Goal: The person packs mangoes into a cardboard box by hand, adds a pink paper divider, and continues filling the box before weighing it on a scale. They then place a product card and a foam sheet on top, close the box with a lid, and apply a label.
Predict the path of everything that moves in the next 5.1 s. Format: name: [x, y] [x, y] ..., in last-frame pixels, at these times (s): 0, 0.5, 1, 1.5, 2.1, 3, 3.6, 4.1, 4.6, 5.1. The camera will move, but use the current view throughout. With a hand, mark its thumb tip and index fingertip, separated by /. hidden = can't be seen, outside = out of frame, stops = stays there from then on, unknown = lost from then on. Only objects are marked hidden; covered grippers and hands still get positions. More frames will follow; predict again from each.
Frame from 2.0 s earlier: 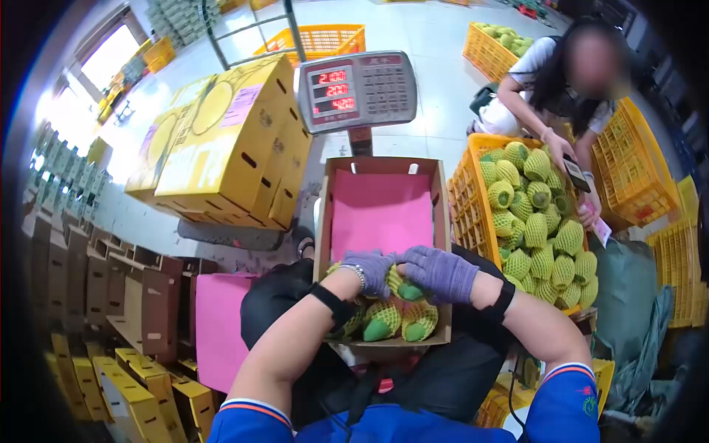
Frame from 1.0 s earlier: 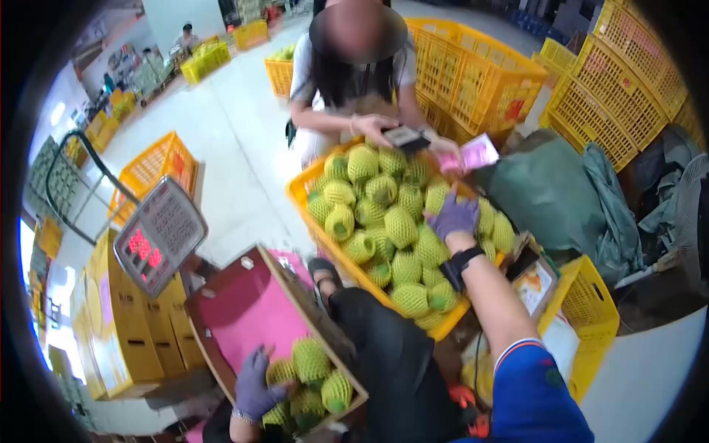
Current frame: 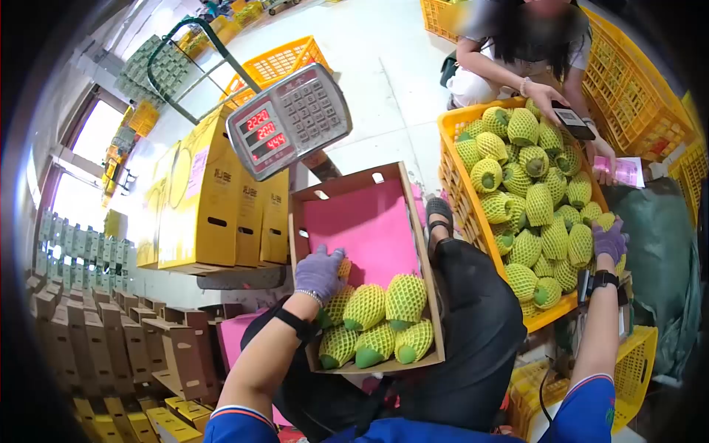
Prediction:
green mango in yellow foam net: [605, 225] [431, 348] [369, 264] [360, 265] stops
green mango in yellow foam net: hidden hidden [540, 203] [469, 267] [401, 255] stops
green mango in yellow foam net: hidden hidden hidden hidden [488, 176] [335, 230] [326, 236] [319, 240] stops
green mango in yellow foam net: hidden hidden hidden hidden hidden [491, 204] [500, 237] [361, 217] [356, 228] [353, 233]
green mango in yellow foam net: hidden hidden hidden hidden hidden hidden hidden hidden [520, 121] [446, 137]
left hand: [342, 279]/[338, 252] [416, 309]/[443, 291] [379, 276]/[377, 248] [397, 267]/[402, 243] [415, 272]/[406, 240] [341, 237]/[329, 215] [362, 241]/[355, 217] [369, 233]/[368, 208] [364, 245]/[357, 221] [362, 240]/[355, 208]
right hand: [595, 225]/[620, 218] [465, 364]/[458, 335] [532, 214]/[555, 195] [477, 293]/[483, 250] [485, 186]/[487, 163] [500, 224]/[489, 191] [509, 267]/[513, 227] [495, 186]/[503, 168] [506, 129]/[538, 116] [446, 159]/[446, 118]

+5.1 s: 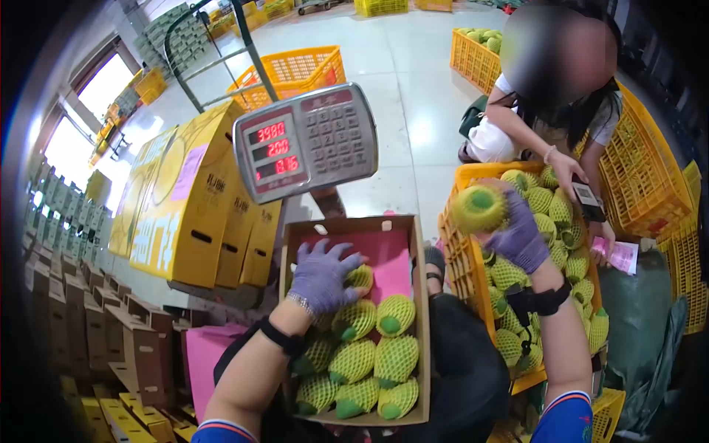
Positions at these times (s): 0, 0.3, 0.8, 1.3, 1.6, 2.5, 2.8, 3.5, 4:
green mango in yellow foam net: [479, 209] [378, 288] [388, 279] stops
green mango in yellow foam net: hidden hidden hidden [553, 342] [452, 368] [334, 269] [313, 249] stops
green mango in yellow foam net: hidden hidden hidden hidden hidden [585, 345] [495, 381] [359, 249] [363, 251]
left hand: [362, 295]/[360, 258] [355, 305]/[352, 266] [346, 309]/[345, 261] [416, 369]/[421, 335] [445, 376]/[455, 323] [329, 254]/[324, 237] [429, 346]/[436, 321] [358, 260]/[365, 226] [359, 263]/[362, 229]
right hand: [473, 233]/[485, 190] [387, 288]/[363, 270] [517, 292]/[525, 268] [536, 362]/[564, 336] [502, 383]/[520, 359] [604, 344]/[589, 330] [482, 410]/[516, 358] [582, 346]/[597, 340] [550, 321]/[572, 305]

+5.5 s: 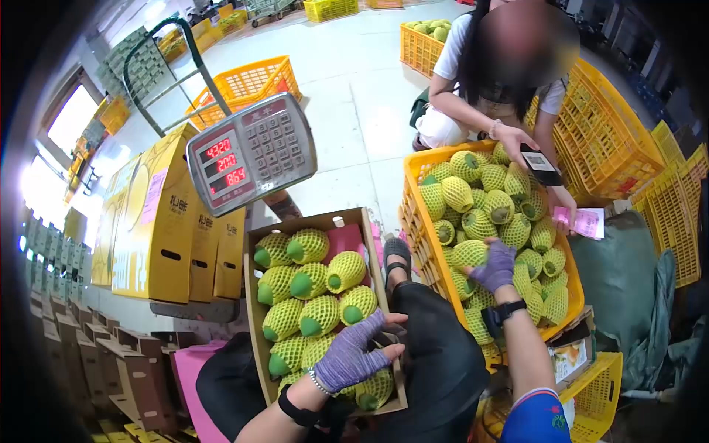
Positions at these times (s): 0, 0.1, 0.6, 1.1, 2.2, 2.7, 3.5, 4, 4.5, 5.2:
green mango in yellow foam net: [470, 256] [469, 257] [330, 233] [345, 240] [334, 251] [353, 245] [342, 246] stops
green mango in yellow foam net: hidden hidden hidden hidden hidden [516, 331] [338, 390] [314, 410] [314, 410] [323, 404]
left hand: [401, 349]/[401, 319] [399, 344]/[395, 310] [342, 254]/[327, 227] [346, 258]/[346, 232] [300, 296]/[314, 267] [333, 261]/[359, 229] [317, 387]/[332, 367] [264, 398]/[252, 375] [252, 401]/[241, 382] [301, 269]/[298, 242]
right hand: [467, 270]/[488, 241] [465, 278]/[488, 244] [370, 268]/[371, 257] [350, 291]/[349, 285] [463, 377]/[466, 364] [516, 322]/[524, 307] [371, 408]/[340, 387] [386, 406]/[383, 395] [359, 409]/[355, 391] [342, 416]/[323, 377]

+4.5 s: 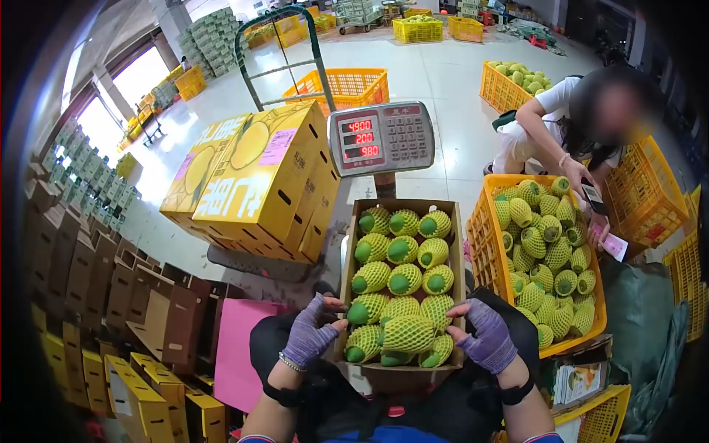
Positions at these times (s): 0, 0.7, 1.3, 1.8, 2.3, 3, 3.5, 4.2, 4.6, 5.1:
green mango in yellow foam net: [404, 223] [406, 223] hidden hidden hidden [398, 243] stops
green mango in yellow foam net: [408, 334] [404, 342] [420, 201] [397, 208] [400, 217] stops
pink paper divider: [239, 352] [239, 352] [239, 352] [239, 352] [239, 352] [239, 352] [239, 352] [248, 350] [248, 342] [214, 299]
left hand: [347, 324]/[341, 306] [409, 232]/[410, 212] [418, 244]/[419, 226] [409, 244]/[409, 239] [418, 240]/[417, 238] [378, 237]/[380, 214] [312, 239]/[311, 227] [265, 322]/[259, 323] [259, 320]/[257, 321] [220, 354]/[221, 343]
right hand: [451, 331]/[453, 313] [417, 355]/[409, 319] [428, 211]/[425, 188] [408, 213]/[401, 195] [403, 215]/[393, 206] [401, 214]/[401, 213] [445, 215]/[431, 191] [455, 337]/[469, 321] [455, 335]/[468, 317] [456, 327]/[465, 314]

